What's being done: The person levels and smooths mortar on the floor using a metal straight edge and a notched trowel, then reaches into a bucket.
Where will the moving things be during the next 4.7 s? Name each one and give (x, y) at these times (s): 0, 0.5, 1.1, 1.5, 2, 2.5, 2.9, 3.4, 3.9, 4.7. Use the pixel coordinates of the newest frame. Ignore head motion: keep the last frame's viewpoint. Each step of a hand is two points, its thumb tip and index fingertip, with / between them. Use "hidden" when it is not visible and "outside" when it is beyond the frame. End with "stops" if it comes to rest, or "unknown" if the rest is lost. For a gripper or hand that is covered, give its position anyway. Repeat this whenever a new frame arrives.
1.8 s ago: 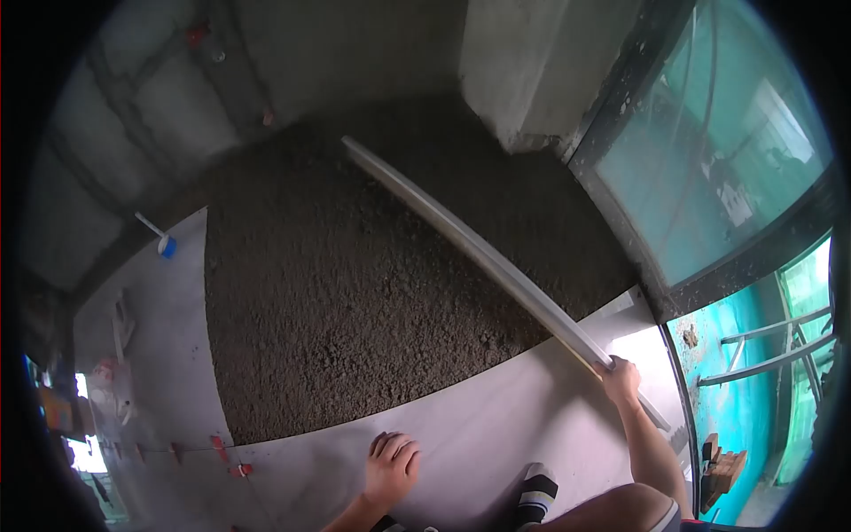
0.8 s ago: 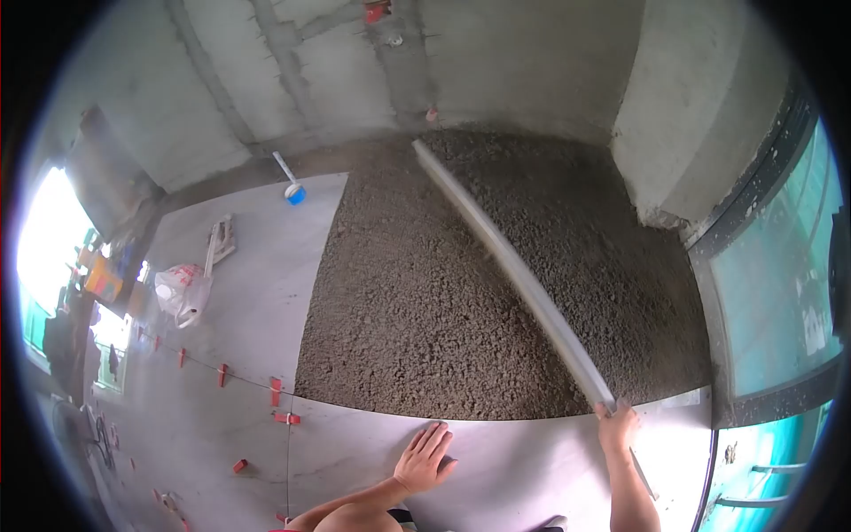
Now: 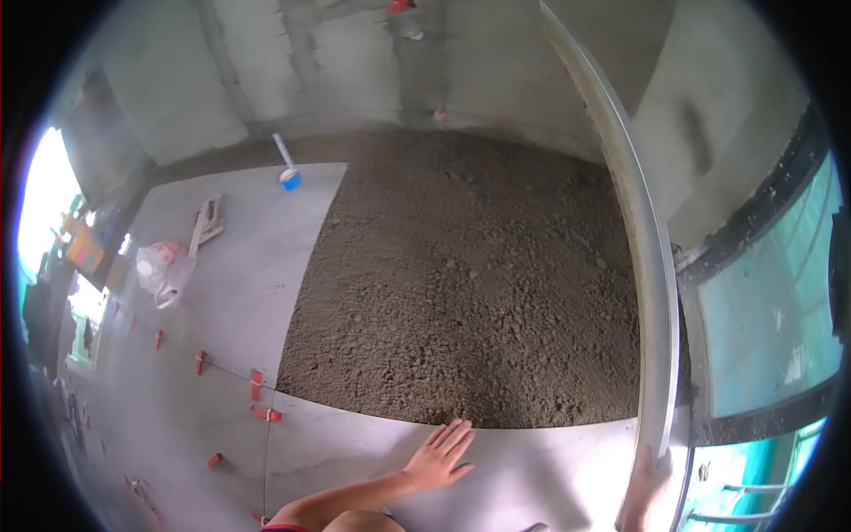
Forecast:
long metal straight edge: (649, 253) (449, 291) (363, 287) (418, 286) (449, 304) (459, 288) (475, 312) (512, 307) (586, 307) (503, 325)
left hand: (473, 466)/(470, 431) (537, 384)/(476, 346) (381, 318)/(376, 294) (429, 326)/(422, 294) (461, 354)/(454, 318) (468, 321)/(463, 295) (479, 355)/(473, 321) (512, 352)/(506, 319) (585, 337)/(579, 308) (517, 383)/(499, 346)
right hand: (644, 452)/(658, 447) (535, 459)/(548, 442) (410, 492)/(417, 457) (416, 505)/(440, 470) (448, 529)/(469, 494) (475, 499)/(490, 461) outside/(481, 500) (445, 528)/(477, 501) (491, 506)/(530, 482) outside/(517, 518)

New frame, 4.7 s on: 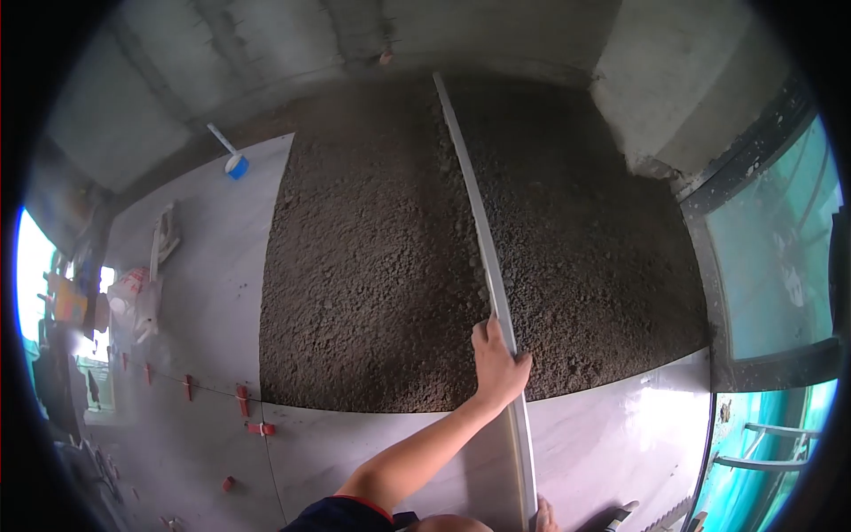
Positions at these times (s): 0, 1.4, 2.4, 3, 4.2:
long metal straight edge: (495, 286) (459, 245) (388, 404) (436, 279) (601, 265)
left hand: (521, 354)/(494, 314) (491, 275)/(462, 262) (541, 473)/(540, 479) (473, 306)/(476, 315) (618, 305)/(601, 310)
right hand: (525, 531)/(541, 499) (585, 444)/(584, 413) (650, 483)/(644, 473) (606, 432)/(606, 414) (554, 486)/(571, 485)

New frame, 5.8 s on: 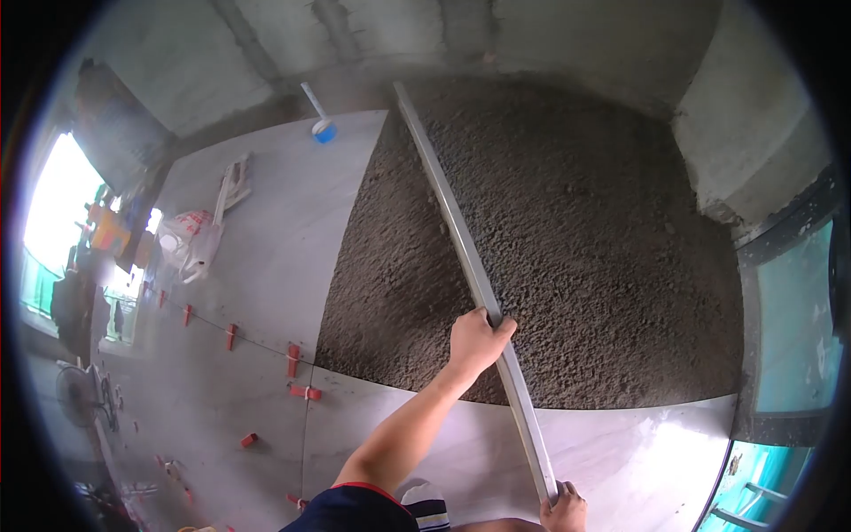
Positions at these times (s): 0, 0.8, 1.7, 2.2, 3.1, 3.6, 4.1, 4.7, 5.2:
long metal straight edge: (479, 282) (426, 304) (486, 232) (517, 190) (215, 421) (221, 457) hidden hidden hidden
notched trowel with wooden handle: hidden hidden hidden hidden hidden hidden hidden (694, 477) (755, 380)
left hand: (508, 320)/(494, 332) (489, 410)/(473, 420) (541, 277)/(493, 249) (538, 191)/(525, 188) (219, 421)/(222, 418) (250, 470)/(251, 467) unknown
right hand: (552, 498)/(556, 484) outside/(544, 527) (596, 458)/(628, 406) (606, 432)/(635, 384) (417, 505)/(398, 461) (659, 456)/(667, 442) unknown

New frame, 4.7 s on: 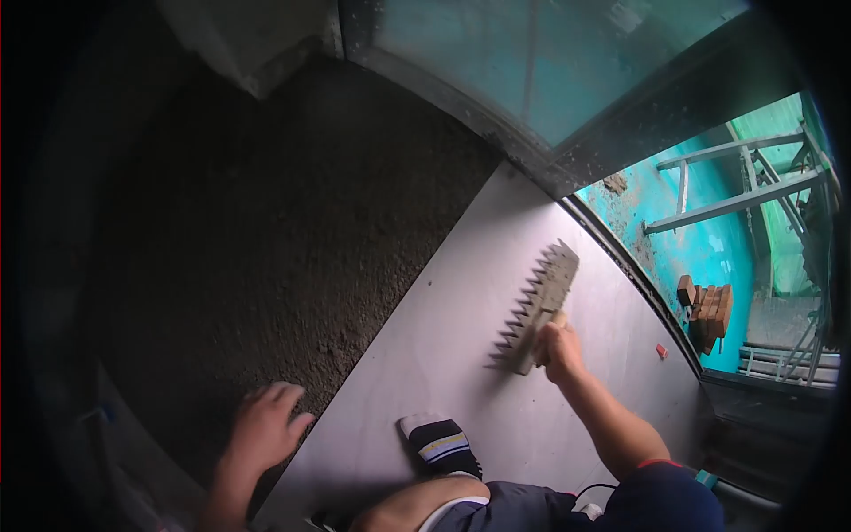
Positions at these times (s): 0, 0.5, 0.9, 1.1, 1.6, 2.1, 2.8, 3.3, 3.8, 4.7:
notched trowel with wooden handle: (537, 307) (410, 226) (485, 216) (456, 196) (369, 160) (356, 97) (406, 99) (429, 123) (435, 127) (522, 209)
left hand: (303, 414)/(294, 393) (305, 359)/(301, 361) (314, 389)/(307, 387) (339, 389)/(331, 388) (402, 391)/(391, 399) (397, 384)/(390, 401) (393, 383)/(393, 398) (392, 384)/(387, 401) (393, 385)/(389, 398) (394, 387)/(386, 405)
right hand: (541, 333)/(541, 326) (403, 248)/(410, 243) (496, 201)/(492, 211) (466, 179)/(464, 188) (361, 131)/(365, 137) (363, 85)/(373, 70) (402, 89)/(413, 76) (443, 118)/(457, 105) (450, 127)/(462, 112) (539, 218)/(549, 216)

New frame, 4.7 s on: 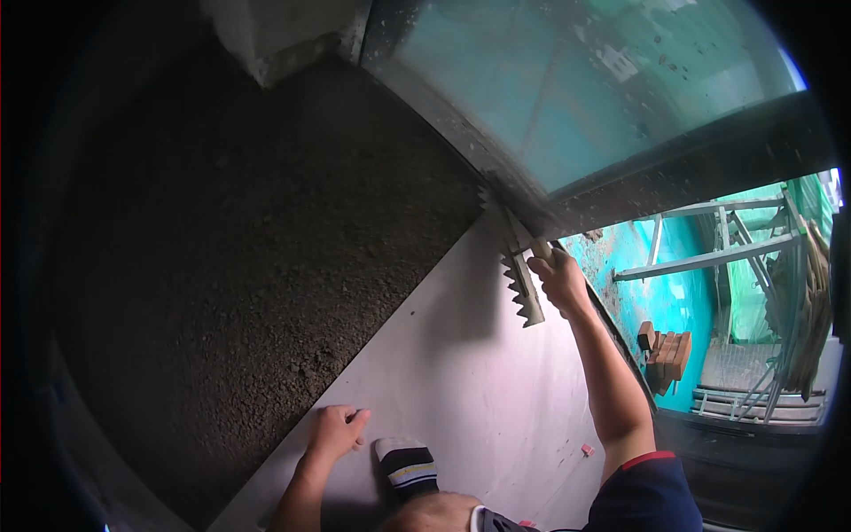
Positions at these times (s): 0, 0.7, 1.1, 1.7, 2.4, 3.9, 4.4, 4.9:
notched trowel with wooden handle: (513, 250) (486, 244) (461, 239) (438, 236) (441, 234) (455, 214) (452, 219) (395, 274)
left hand: (367, 414)/(358, 431) (367, 415)/(360, 429) (367, 416)/(360, 430) (368, 414)/(361, 431) (368, 414)/(360, 430) (473, 226)/(444, 234) (473, 230)/(444, 232) (411, 305)/(383, 296)
right hand: (530, 261)/(538, 260) (497, 248)/(499, 251) (472, 233)/(467, 237) (435, 231)/(427, 236) (450, 220)/(441, 228) (480, 287)/(502, 263) stops

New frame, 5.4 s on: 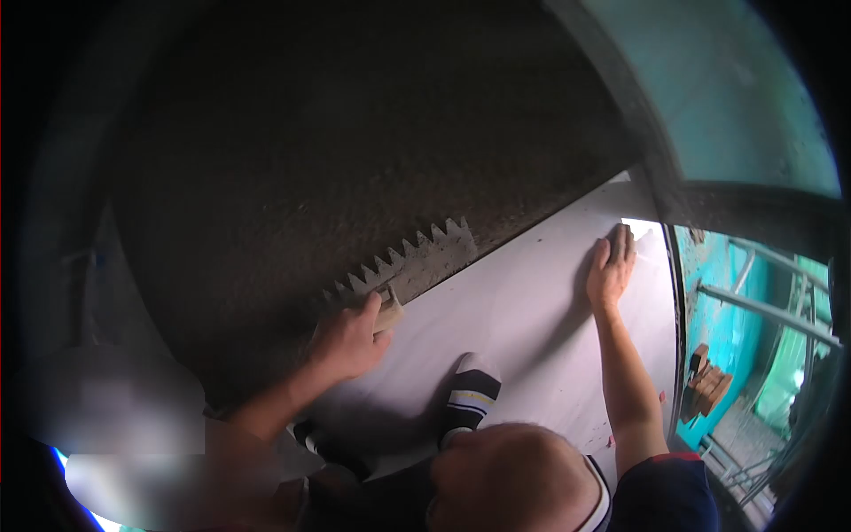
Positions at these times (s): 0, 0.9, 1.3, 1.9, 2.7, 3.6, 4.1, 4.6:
notched trowel with wooden handle: (396, 277) (228, 386) (233, 386) (216, 392) (162, 380) (201, 407) (163, 370) (177, 388)
left hand: (388, 332)/(373, 300) (221, 422)/(221, 403) (226, 418)/(224, 403) (227, 411)/(216, 393) (189, 415)/(182, 414) (204, 424)/(200, 424) (175, 407)/(171, 407) (167, 391)/(164, 391)
right hand: (605, 242)/(622, 226) (611, 242)/(627, 229) (610, 241)/(626, 229) (264, 348)/(263, 314) (166, 395)/(164, 372) (209, 423)/(205, 405) (142, 356)/(152, 350) (155, 372)/(163, 368)

